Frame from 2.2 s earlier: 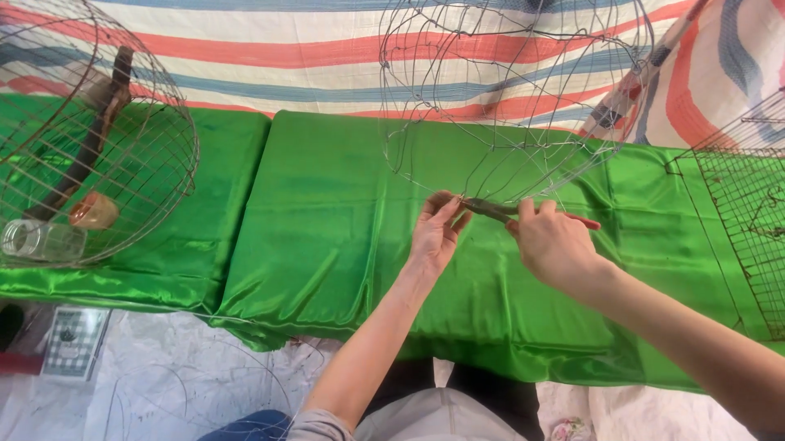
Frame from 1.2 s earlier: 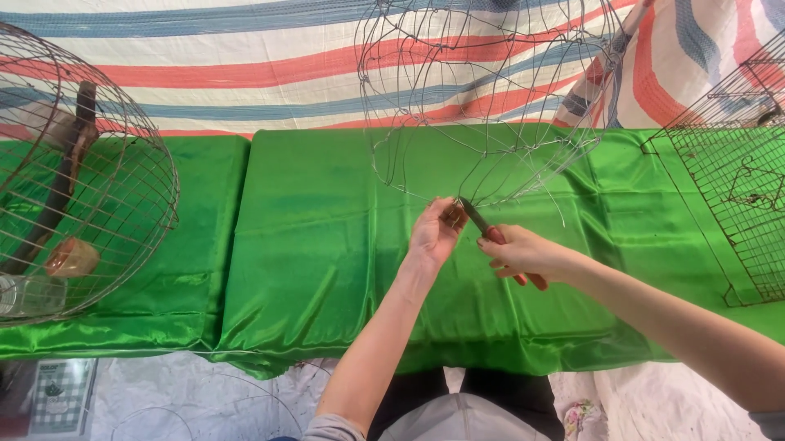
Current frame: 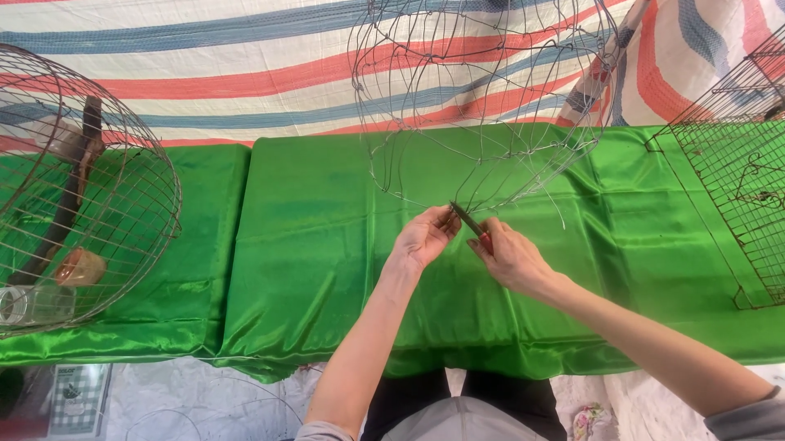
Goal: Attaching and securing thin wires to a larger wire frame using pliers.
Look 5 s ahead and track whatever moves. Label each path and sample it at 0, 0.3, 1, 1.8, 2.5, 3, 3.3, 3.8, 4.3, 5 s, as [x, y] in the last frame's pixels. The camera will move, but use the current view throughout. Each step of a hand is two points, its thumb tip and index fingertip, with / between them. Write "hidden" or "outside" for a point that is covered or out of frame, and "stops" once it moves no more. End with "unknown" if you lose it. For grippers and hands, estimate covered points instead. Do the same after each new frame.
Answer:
red-handled pliers: [486, 240] [486, 240] [494, 260] [488, 255] [491, 248] [492, 243] [492, 241] [493, 247] [493, 245] [495, 238]
right hand: [473, 244]/[482, 238] [474, 245]/[481, 240] [481, 267]/[484, 254] [473, 256]/[474, 269] [476, 251]/[483, 258] [474, 246]/[484, 257] [485, 251]/[482, 252] [485, 252]/[484, 257] [483, 247]/[482, 250] [487, 248]/[492, 248]

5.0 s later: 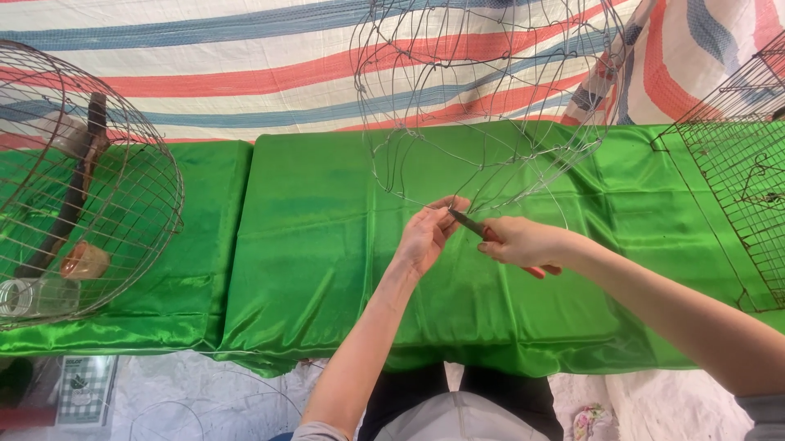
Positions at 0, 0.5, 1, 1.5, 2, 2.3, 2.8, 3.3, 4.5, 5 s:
right hand: [485, 246]/[490, 246] [482, 244]/[485, 251] [480, 246]/[486, 250] [482, 247]/[473, 244] [482, 248]/[476, 232] [482, 245]/[477, 240] [490, 237]/[492, 238] [498, 241]/[489, 231] [495, 244]/[499, 239] [507, 261]/[502, 244]

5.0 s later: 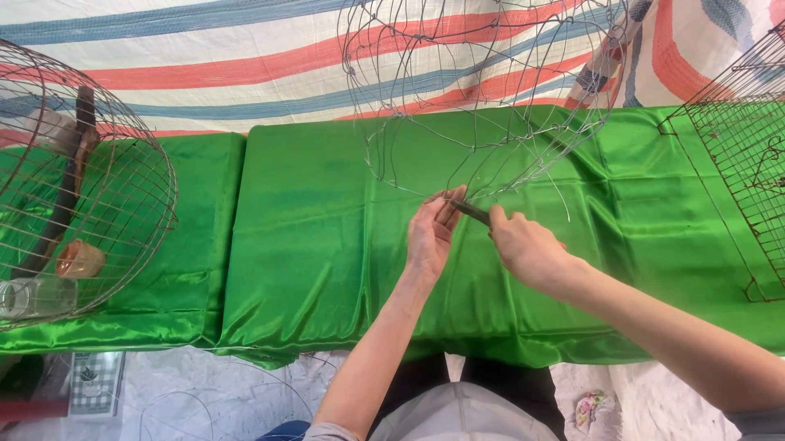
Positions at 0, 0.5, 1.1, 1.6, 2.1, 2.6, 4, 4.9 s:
red-handled pliers: [498, 224] [492, 225] [488, 219] [471, 248] [473, 247] [473, 248] [483, 240] [491, 248]
unfinished silver wire cage frame: [478, 75] [481, 76] [480, 77] [478, 93] [476, 97] stops
left hand: [443, 199]/[446, 192] [446, 203]/[451, 192] [431, 196]/[442, 189] [424, 211]/[436, 203] [424, 212]/[439, 205] [425, 213]/[440, 208] [447, 211]/[445, 210] [423, 205]/[442, 211]
right hand: [508, 253]/[502, 235] [487, 240]/[491, 233] [486, 230]/[490, 224] [468, 260]/[468, 251] [470, 264]/[473, 258] [467, 259]/[473, 256] [480, 252]/[483, 249] [490, 256]/[490, 248]

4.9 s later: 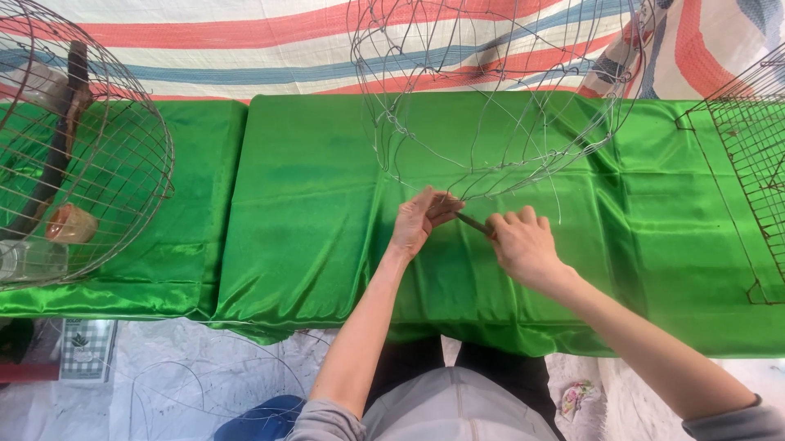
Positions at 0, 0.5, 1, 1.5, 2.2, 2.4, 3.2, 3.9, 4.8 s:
red-handled pliers: [495, 235] [492, 226] [484, 227] [488, 220] [494, 218] [494, 214] [491, 219] [497, 207] [500, 216]
left hand: [430, 187]/[449, 194] [441, 204]/[444, 190] [444, 202]/[446, 189] [444, 191]/[440, 174] [460, 180]/[440, 198] [461, 178]/[441, 196] [464, 185]/[448, 195] [468, 177]/[446, 198] [449, 191]/[461, 170]
right hand: [494, 243]/[495, 235] [486, 241]/[485, 231] [473, 238]/[476, 229] [483, 227]/[487, 223] [500, 232]/[495, 223] [502, 229]/[497, 221] [491, 231]/[489, 223] [493, 214]/[500, 206] [501, 225]/[497, 219]

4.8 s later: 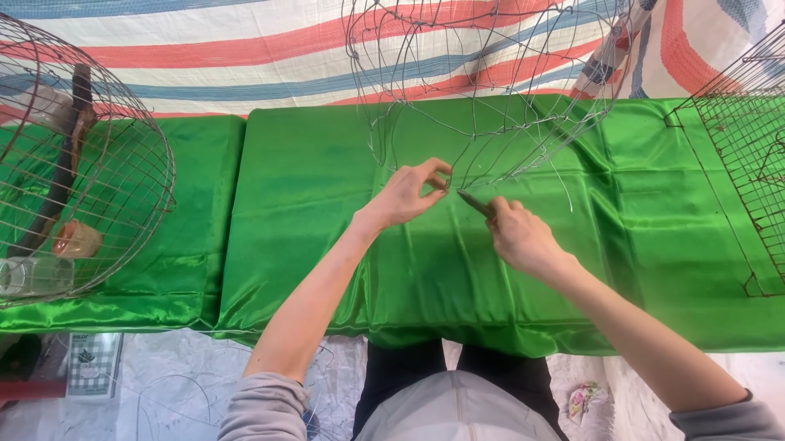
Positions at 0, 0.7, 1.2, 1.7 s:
right hand: [496, 228]/[491, 221] [482, 241]/[485, 223] [478, 232]/[484, 206] [490, 232]/[488, 217]

